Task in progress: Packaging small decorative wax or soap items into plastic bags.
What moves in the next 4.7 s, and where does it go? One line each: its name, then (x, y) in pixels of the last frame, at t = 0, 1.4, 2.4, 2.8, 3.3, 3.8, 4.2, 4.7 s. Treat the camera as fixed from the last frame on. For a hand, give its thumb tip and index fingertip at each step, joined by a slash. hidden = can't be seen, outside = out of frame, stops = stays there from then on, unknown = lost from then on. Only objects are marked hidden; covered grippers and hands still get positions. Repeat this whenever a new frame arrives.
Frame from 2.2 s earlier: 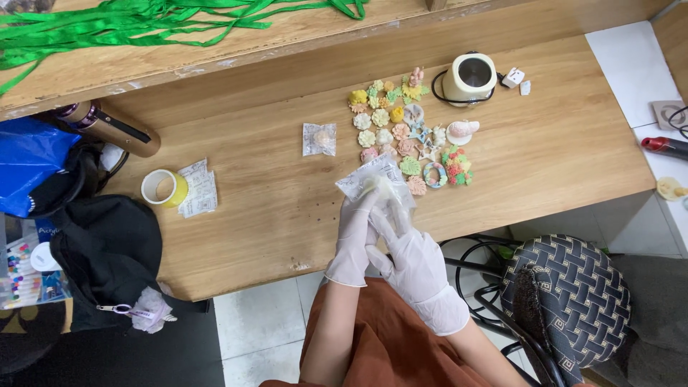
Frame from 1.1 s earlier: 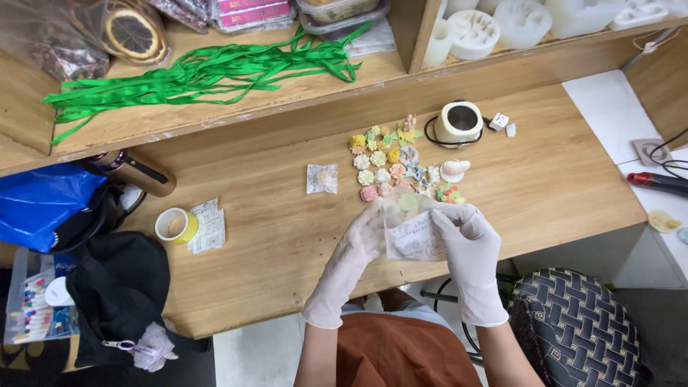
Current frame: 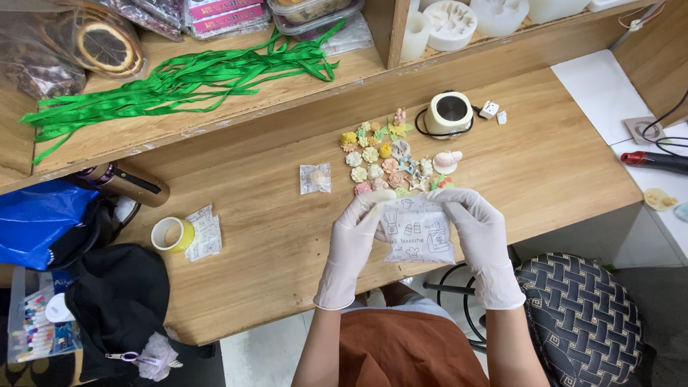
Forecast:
printed clear plastic bag: (417, 230) (411, 208) (407, 238) (410, 238) (413, 233) (406, 242) (399, 247) (384, 253)
white wax flower: hidden (417, 203) (412, 235) (414, 235) (416, 232) (411, 241) (403, 248) (386, 253)
left hand: (383, 208)/(390, 194) (374, 215)/(384, 206) (391, 231)/(400, 230) (389, 227)/(403, 236) (390, 237)/(395, 231) (385, 242)/(391, 240) (381, 246)/(387, 242) (362, 250)/(370, 248)
right hand: (448, 202)/(439, 196) (416, 224)/(422, 220) (428, 213)/(427, 216) (429, 212)/(423, 221) (437, 217)/(431, 222) (430, 222)/(428, 223) (422, 225)/(420, 235) (461, 213)/(446, 210)

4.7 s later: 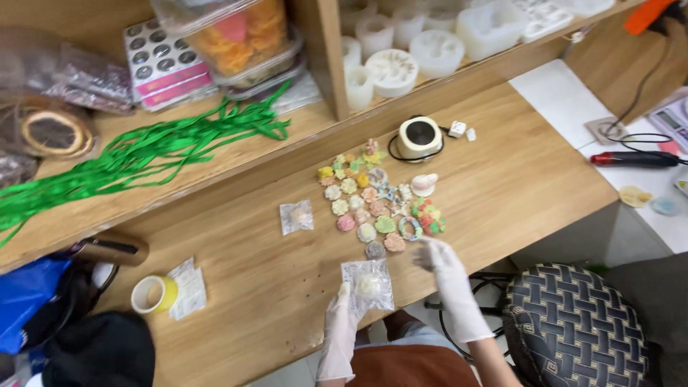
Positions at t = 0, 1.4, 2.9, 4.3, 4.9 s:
printed clear plastic bag: (368, 285) (294, 235) (283, 240) (294, 233) (294, 233)
white wax flower: (370, 285) hidden (282, 239) (294, 233) (294, 233)
printed clear plastic bag: hidden hidden hidden (205, 277) (268, 271)
left hand: (344, 285)/(353, 281) (321, 237)/(311, 217) (293, 246)/(274, 231) (208, 270)/(198, 280) (238, 271)/(242, 265)
right hand: (433, 242)/(420, 238) (431, 265)/(419, 268) (420, 269)/(410, 274) (411, 274)/(401, 280) (416, 236)/(410, 221)

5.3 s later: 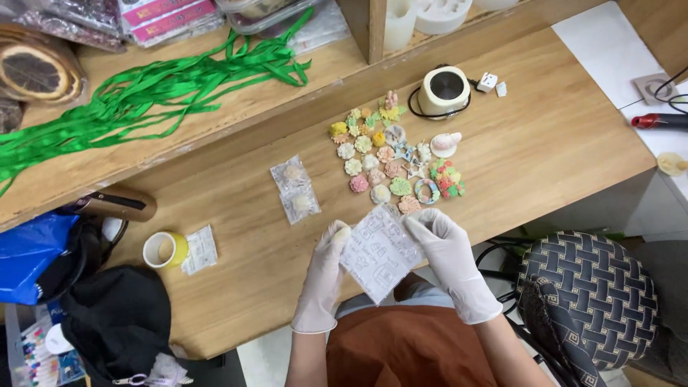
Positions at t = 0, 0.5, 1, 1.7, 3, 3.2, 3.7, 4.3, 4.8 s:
printed clear plastic bag: (380, 254) (380, 248) (377, 248) (381, 254) (378, 228) (359, 231) (371, 227) (382, 242) (388, 256)
left hand: (345, 232)/(346, 243) (348, 251)/(369, 233) (376, 249)/(379, 234) (372, 251)/(346, 232) (394, 244)/(389, 235) (372, 234)/(365, 215) (389, 233)/(346, 198) (386, 245)/(356, 210) (391, 256)/(373, 224)
right hand: (408, 223)/(404, 226) (411, 224)/(411, 227) (401, 242)/(405, 223) (423, 234)/(419, 229) (389, 263)/(382, 243) (394, 262)/(385, 245) (393, 251)/(399, 228) (391, 256)/(397, 248) (393, 258)/(397, 252)

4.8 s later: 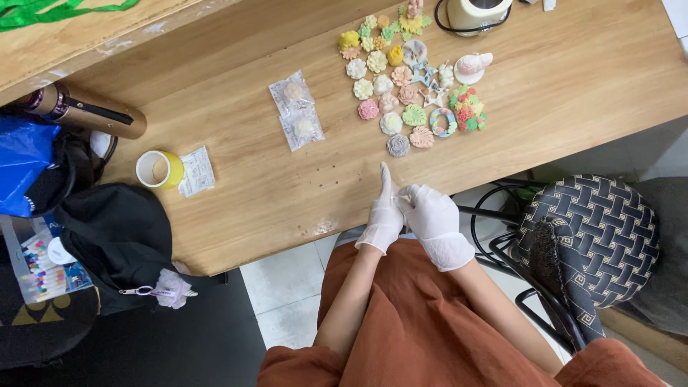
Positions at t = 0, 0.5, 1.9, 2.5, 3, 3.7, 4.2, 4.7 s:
printed clear plastic bag: (397, 198) (396, 198) (401, 197) (397, 193) (382, 190) (324, 192) (337, 172) (348, 171)
pink wax flower: (369, 109) (369, 109) (369, 109) (369, 109) (369, 109) (369, 120) (361, 214) (350, 214)
left hand: (399, 199)/(383, 163) (383, 194)/(380, 161) (397, 198)/(373, 166) (384, 164)/(409, 177) (365, 174)/(377, 172) (302, 177)/(321, 169) (307, 164)/(324, 152) (312, 163)/(334, 139)
right hand: (402, 199)/(407, 193) (404, 197)/(406, 195) (410, 192)/(415, 191) (405, 187)/(407, 183) (389, 188)/(391, 174) (367, 136)/(378, 116) (363, 222)/(364, 180) (354, 227)/(351, 188)

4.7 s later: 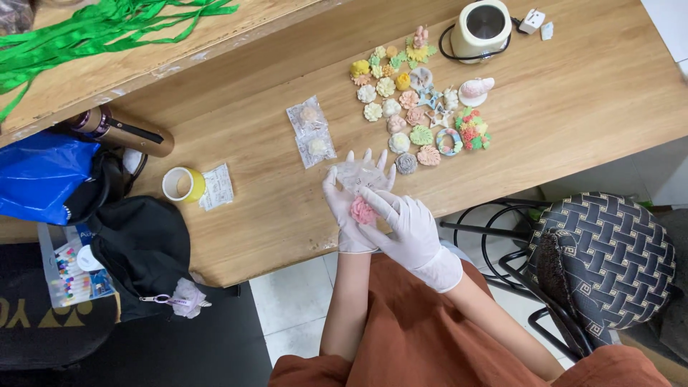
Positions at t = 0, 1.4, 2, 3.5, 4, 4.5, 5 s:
printed clear plastic bag: (361, 178) (371, 186) (379, 182) (409, 223) (407, 232) (415, 237) (411, 237)
pink wax flower: (363, 211) (370, 199) (377, 182) (402, 230) (401, 234) (408, 239) (404, 242)
left hand: (329, 169)/(349, 149) (353, 178)/(365, 162) (366, 175)/(363, 154) (382, 210)/(388, 206) (381, 211)/(383, 206) (380, 220)/(392, 216) (393, 221)/(388, 202)
right hand: (367, 226)/(365, 188) (376, 221)/(378, 186) (375, 240)/(377, 195) (418, 213)/(413, 203) (424, 207)/(421, 189) (439, 212)/(432, 209) (425, 211)/(423, 203)

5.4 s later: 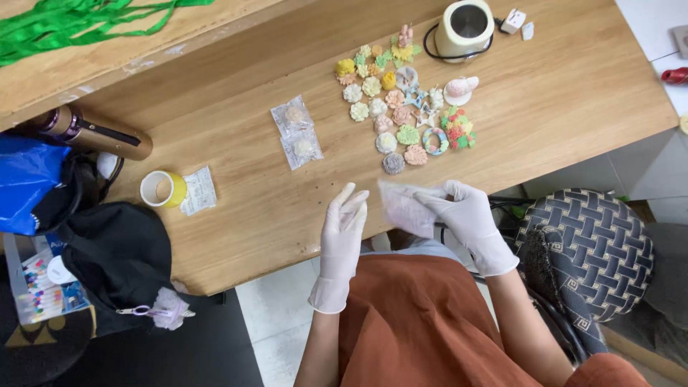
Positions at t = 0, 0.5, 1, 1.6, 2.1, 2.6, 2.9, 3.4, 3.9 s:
printed clear plastic bag: (410, 209) (396, 193) (423, 217) (419, 221) (411, 220) (403, 222) (359, 207) (317, 185) (315, 183)
pink wax flower: (406, 212) (407, 185) (433, 212) (426, 216) (417, 217) (407, 218) (355, 205) (313, 187) (315, 180)
left hand: (367, 210)/(355, 189) (375, 194)/(389, 186) (404, 215)/(409, 212) (394, 210)/(400, 204) (393, 211)/(400, 207) (385, 210)/(394, 209) (338, 198)/(351, 197) (319, 180)/(286, 178) (337, 203)/(322, 178)
right hand: (417, 198)/(421, 202) (414, 233)/(407, 210) (451, 190)/(445, 197) (441, 189)/(440, 198) (429, 191)/(437, 207) (421, 191)/(426, 203) (421, 201)/(421, 205) (417, 204)/(418, 203) (406, 215)/(408, 212)

